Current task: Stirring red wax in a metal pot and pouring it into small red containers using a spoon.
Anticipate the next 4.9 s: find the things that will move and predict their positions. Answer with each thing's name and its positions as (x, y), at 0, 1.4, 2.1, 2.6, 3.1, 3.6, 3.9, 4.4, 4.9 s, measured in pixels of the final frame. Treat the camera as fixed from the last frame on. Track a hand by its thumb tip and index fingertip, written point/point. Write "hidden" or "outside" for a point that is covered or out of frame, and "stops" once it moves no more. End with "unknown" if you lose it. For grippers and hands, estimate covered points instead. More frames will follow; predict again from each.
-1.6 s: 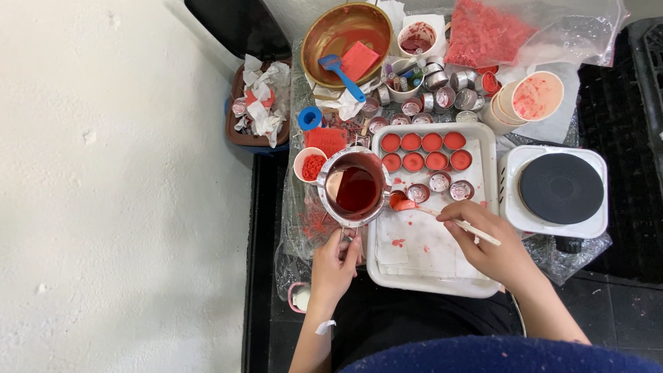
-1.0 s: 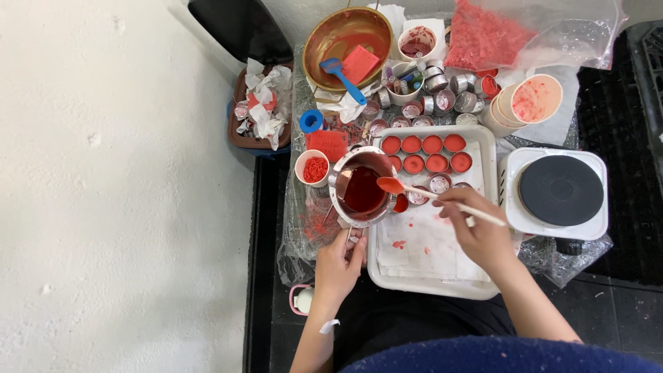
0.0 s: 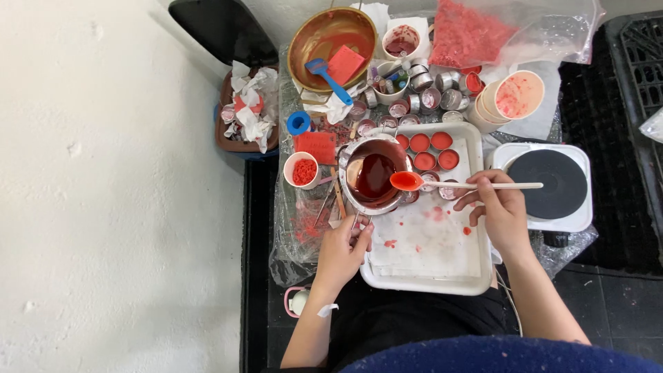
metal melting pot: (374, 174) (367, 174) (372, 173) (391, 167) (398, 159) stops
long white spoon with red-coated bowl: (466, 185) (479, 198) (439, 182) (452, 183) (486, 183) (498, 191) (499, 195) (490, 196) (493, 192)
left hand: (372, 228)/(369, 228) (366, 227)/(364, 227) (370, 225)/(367, 224) (385, 223)/(380, 222) (389, 212)/(385, 212) stops
right hand: (483, 178)/(473, 184) (493, 196)/(481, 196) (444, 189)/(445, 186) (473, 178)/(465, 181) (509, 180)/(497, 180) (519, 190)/(510, 190) (515, 197)/(510, 194) (502, 202)/(497, 197) (508, 198)/(503, 191)

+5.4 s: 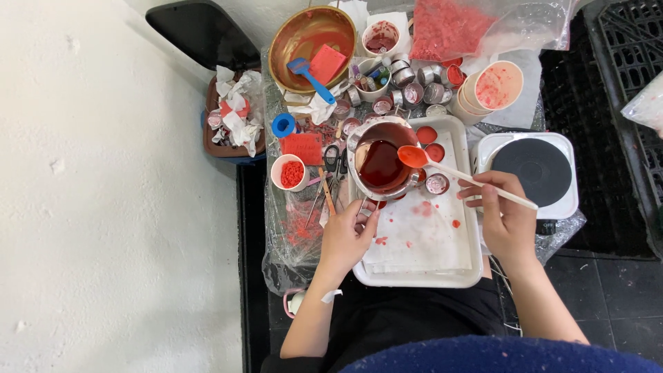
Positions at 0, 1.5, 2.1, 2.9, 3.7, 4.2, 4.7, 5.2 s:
metal melting pot: (384, 157) (407, 159) stops
long white spoon with red-coated bowl: (467, 178) (510, 198) (500, 202) (465, 185) (495, 190) (513, 197) (507, 199) (499, 201)
left hand: (379, 213)/(375, 212) (394, 213)/(389, 207) stops
right hand: (485, 185)/(478, 178) (532, 202)/(521, 198) (517, 211)/(508, 203) (478, 195)/(475, 188) (524, 189)/(508, 187) (538, 201)/(526, 195) (528, 207)/(518, 200) (519, 213)/(510, 202)

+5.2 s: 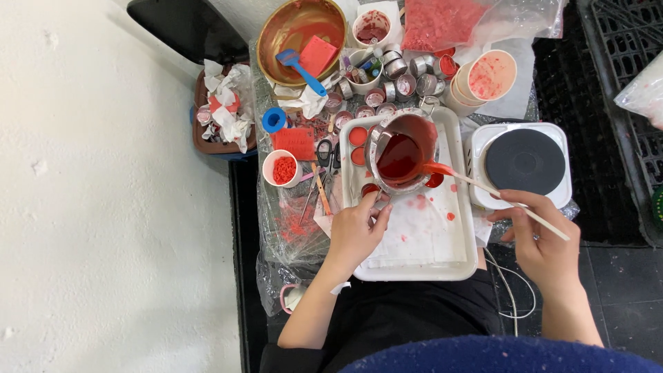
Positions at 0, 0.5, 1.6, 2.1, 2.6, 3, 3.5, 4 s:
metal melting pot: (403, 151) (396, 150) (327, 189) stops
long white spoon with red-coated bowl: (495, 194) (512, 194) (385, 186) (396, 186) (421, 193) (428, 197) (423, 200) (420, 195)
left hand: (390, 208)/(385, 200) (388, 208)/(381, 195) (331, 243)/(325, 233) (331, 240)/(323, 229) stops
right hand: (515, 206)/(506, 195) (534, 200)/(526, 192) (399, 200)/(394, 189) (418, 182)/(409, 182) (443, 195)/(434, 192) (449, 203)/(439, 198) (441, 213)/(432, 202) (441, 205)/(433, 196)

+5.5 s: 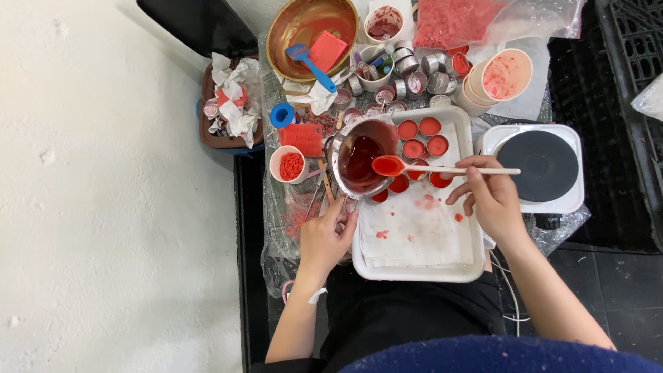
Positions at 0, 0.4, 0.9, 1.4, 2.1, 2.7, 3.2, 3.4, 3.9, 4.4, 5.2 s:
metal melting pot: (366, 157) (369, 158) (370, 158) (370, 162) (369, 162) (384, 154) (394, 149) (394, 149) (392, 149) stops
long white spoon with red-coated bowl: (446, 170) (460, 179) (458, 185) (455, 186) (425, 176) (472, 162) (490, 171) (492, 175) (480, 179) (442, 163) (482, 175)
left hand: (356, 213)/(346, 197) (357, 214)/(349, 200) (359, 216)/(351, 200) (357, 219)/(348, 203) (357, 219)/(348, 200) (370, 211)/(360, 190) (377, 205)/(368, 187) stops
right hand: (473, 167)/(461, 166) (485, 182)/(474, 178) (481, 196)/(472, 187) (476, 199)/(466, 189) (442, 178)/(431, 175) (501, 160)/(485, 160) (515, 173)/(502, 169) (516, 180)/(503, 175) (502, 192)/(489, 181) (460, 167)/(450, 163) (507, 181)/(495, 173)

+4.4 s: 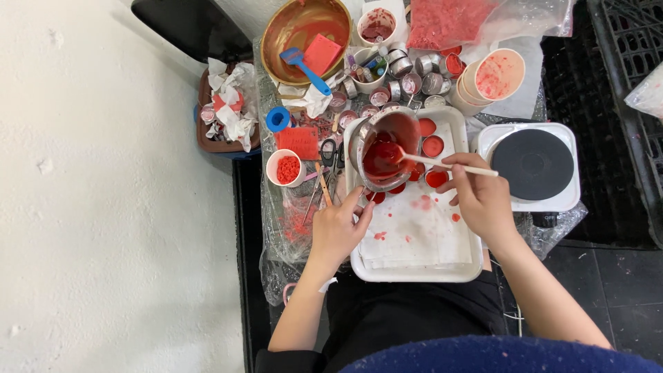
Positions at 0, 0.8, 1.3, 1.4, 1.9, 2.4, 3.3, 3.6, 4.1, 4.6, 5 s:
metal melting pot: (385, 148) (384, 149) (383, 149) (383, 148) (381, 148) (391, 148) (404, 151) stops
long white spoon with red-coated bowl: (437, 163) (477, 174) (471, 180) (469, 180) (478, 179) (479, 173) (497, 181) (503, 192) (493, 191) (461, 183) (496, 183)
left hand: (371, 206)/(361, 188) (371, 206)/(361, 187) (369, 206)/(360, 188) (369, 206)/(360, 188) (369, 205)/(359, 187) (374, 207)/(365, 188) (382, 208)/(374, 187) (384, 209)/(376, 189) stops
right hand: (455, 166)/(446, 163) (502, 180)/(490, 172) (491, 193)/(481, 182) (490, 195)/(479, 183) (499, 185)/(492, 176) (501, 180)/(493, 172) (524, 188)/(512, 180) (526, 201)/(515, 192) (516, 208)/(505, 195) (484, 189)/(471, 184) (524, 192)/(510, 183)

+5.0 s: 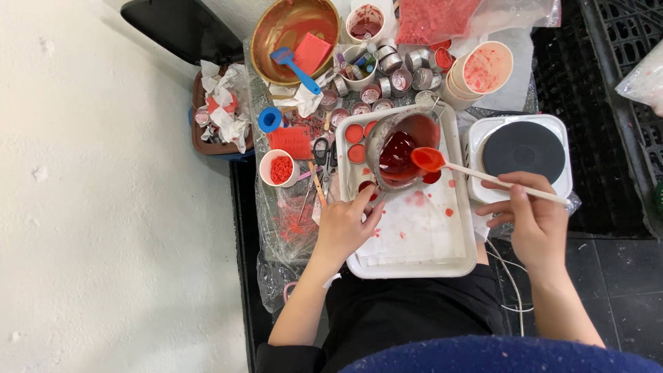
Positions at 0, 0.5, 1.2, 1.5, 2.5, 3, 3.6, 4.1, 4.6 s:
metal melting pot: (402, 148) (403, 148) (402, 147) (398, 145) (340, 178) stops
long white spoon with red-coated bowl: (490, 178) (494, 188) (484, 192) (498, 186) (416, 184) (391, 188) (419, 188) (425, 195) (417, 194)
left hand: (382, 207)/(374, 188) (382, 207)/(375, 189) (381, 206)/(373, 187) (380, 204)/(371, 185) (332, 233)/(319, 216) (331, 233)/(319, 220) stops
right hand: (517, 186)/(504, 178) (516, 202)/(504, 191) (502, 210)/(496, 197) (520, 199)/(511, 188) (443, 194)/(427, 186) (416, 189)/(401, 189) (449, 187)/(429, 187) (454, 200)/(435, 197) (447, 202)/(428, 197)

